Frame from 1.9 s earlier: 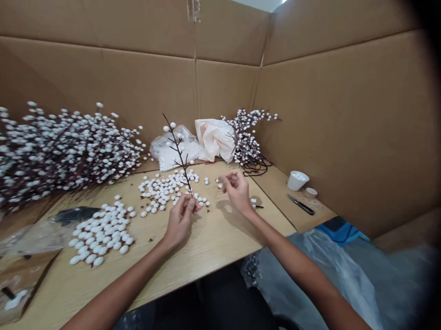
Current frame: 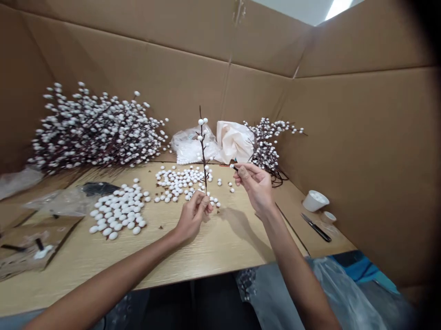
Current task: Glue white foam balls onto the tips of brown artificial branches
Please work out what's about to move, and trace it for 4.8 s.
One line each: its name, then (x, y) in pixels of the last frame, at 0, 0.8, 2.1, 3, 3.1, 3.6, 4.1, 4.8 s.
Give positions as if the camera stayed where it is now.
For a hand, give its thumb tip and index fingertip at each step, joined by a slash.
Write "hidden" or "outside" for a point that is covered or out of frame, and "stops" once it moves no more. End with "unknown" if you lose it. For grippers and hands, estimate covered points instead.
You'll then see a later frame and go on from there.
brown branch with white foam balls: (203, 153) (198, 158) (207, 156) (218, 158) (218, 158) (219, 157) (221, 162) (229, 165)
small black glue applicator stick: (236, 169) (213, 176) (236, 161) (234, 161) (233, 161) (238, 159) (256, 152) (257, 152)
left hand: (209, 198)/(210, 203) (208, 198)/(207, 202) (212, 202)/(212, 208) (216, 206)/(217, 212) (216, 206)/(216, 211) (215, 206)/(216, 212) (217, 208)/(217, 214) (220, 211)/(219, 219)
right hand: (238, 169)/(234, 167) (219, 177)/(216, 178) (243, 163)/(239, 163) (239, 163)/(235, 163) (239, 163)/(236, 164) (243, 162)/(240, 160) (260, 155)/(257, 155) (259, 155)/(256, 155)

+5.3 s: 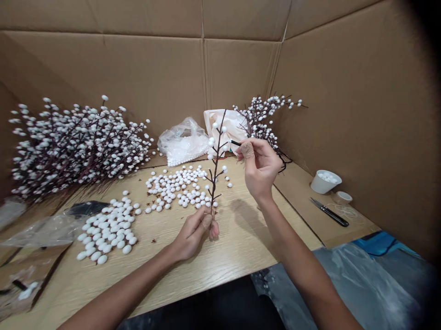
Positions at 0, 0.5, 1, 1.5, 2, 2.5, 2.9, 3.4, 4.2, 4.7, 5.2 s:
brown branch with white foam balls: (216, 162) (217, 164) (223, 167) (223, 168) (223, 167) (223, 167) (224, 167) (222, 162) (218, 165) (193, 162) (174, 154)
small black glue applicator stick: (236, 143) (259, 119) (251, 104) (249, 108) (251, 103) (253, 97) (263, 92) (279, 184) (273, 217) (270, 221) (270, 221)
left hand: (212, 217)/(213, 225) (212, 217)/(213, 226) (212, 220)/(213, 229) (212, 219)/(213, 229) (212, 219)/(213, 229) (212, 219)/(213, 229) (212, 219)/(213, 228) (214, 219)/(215, 226) (217, 222)/(216, 227) (202, 211)/(204, 214) (192, 206)/(193, 211)
right hand: (245, 145)/(241, 146) (268, 117)/(262, 122) (258, 98)/(257, 106) (258, 99)/(256, 110) (259, 95)/(257, 104) (262, 92)/(260, 102) (275, 83)/(268, 94) (282, 183)/(278, 185) (278, 209)/(273, 205) (198, 203)/(196, 201) (176, 190)/(180, 193)

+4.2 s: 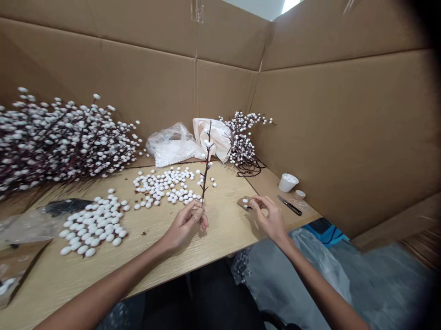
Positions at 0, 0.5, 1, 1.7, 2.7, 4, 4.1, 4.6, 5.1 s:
brown branch with white foam balls: (207, 165) (187, 162) (171, 154) (181, 63) (177, 2) (153, 37) (152, 36) (145, 41) (140, 51)
left hand: (205, 210)/(203, 216) (193, 202)/(193, 205) (184, 198)/(184, 203) (175, 201)/(172, 200) (172, 117)/(175, 104) (175, 119)/(180, 111) (176, 120)/(180, 112) (180, 121)/(182, 113) (182, 122)/(182, 115)
right hand: (252, 201)/(249, 200) (190, 195)/(187, 195) (172, 183)/(174, 187) (177, 118)/(174, 125) (198, 107)/(197, 116) (190, 116)/(194, 128) (190, 116)/(194, 127) (191, 118)/(194, 132) (191, 124)/(192, 133)

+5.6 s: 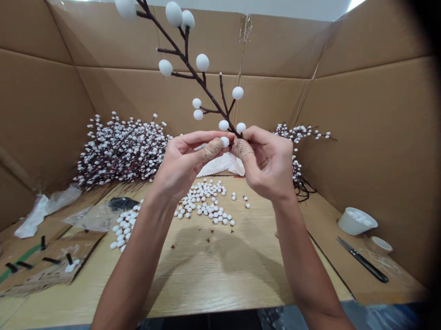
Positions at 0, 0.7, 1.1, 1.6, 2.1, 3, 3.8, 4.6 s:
brown branch with white foam balls: (194, 73) (198, 68) (202, 65) (202, 62) (230, 55) (209, 62) (253, 61) (274, 84)
white foam ball: (225, 141) (228, 141) (229, 139) (226, 137) (224, 138) (227, 135) (226, 120) (246, 120)
left hand: (230, 144)/(229, 136) (232, 142)/(232, 137) (234, 141)/(231, 134) (230, 138)/(228, 133) (225, 135)/(226, 134) (228, 136)/(227, 130) (239, 172)/(235, 175) (257, 185)/(257, 191)
right hand: (235, 143)/(238, 156) (238, 143)/(242, 154) (237, 140)/(242, 154) (235, 138)/(233, 148) (232, 147)/(236, 155) (231, 145)/(232, 153) (231, 134)/(228, 133) (265, 120)/(262, 119)

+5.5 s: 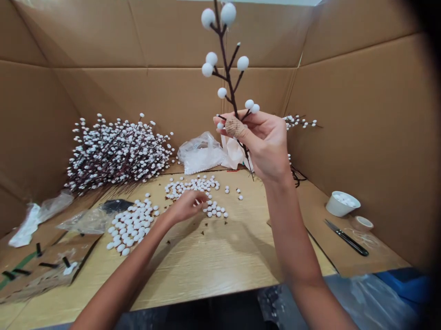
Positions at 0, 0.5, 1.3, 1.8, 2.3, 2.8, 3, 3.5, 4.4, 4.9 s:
brown branch with white foam balls: (229, 82) (218, 82) (206, 73) (204, 74) (204, 76) (208, 78) (209, 77) (211, 77) (209, 80) (207, 82)
white foam ball: hidden hidden (191, 123) (195, 125) (197, 127) (201, 131) stops
left hand: (207, 203)/(209, 203) (210, 209)/(212, 207) (185, 122)/(183, 119) (190, 125)/(186, 120) (197, 129)/(188, 123) (203, 135)/(195, 126) (205, 135)/(196, 127) (205, 135)/(198, 128) (205, 134)/(198, 127) (208, 134)/(201, 128)
right hand: (227, 122)/(225, 118) (221, 125)/(219, 125) (206, 127)/(204, 129) (208, 131)/(204, 129) (211, 134)/(207, 132) (214, 133)/(208, 135) (214, 133)/(210, 138) stops

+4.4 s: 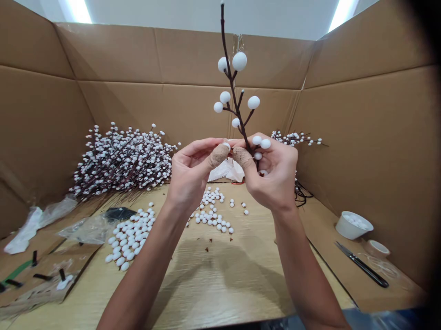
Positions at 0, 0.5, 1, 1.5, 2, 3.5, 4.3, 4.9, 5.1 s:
brown branch with white foam balls: (236, 103) (232, 104) (257, 121) (247, 131) (275, 142) (285, 135) (257, 146) (255, 153) (254, 155)
white foam ball: (226, 147) (227, 147) (239, 130) (239, 116) hidden hidden hidden hidden hidden
left hand: (228, 150)/(221, 143) (231, 150)/(223, 143) (227, 170)/(224, 148) (257, 199)/(252, 206) (256, 206)/(257, 212) (228, 210)/(230, 206) (224, 138)/(225, 132) (226, 138)/(228, 138) (228, 140)/(229, 139)
right hand: (233, 149)/(228, 154) (234, 149)/(230, 154) (243, 135)/(244, 137) (267, 124)/(254, 122) (296, 113)/(283, 118) (286, 122)/(273, 135) (250, 144)/(247, 153) (247, 150)/(250, 163) (246, 152)/(246, 161)

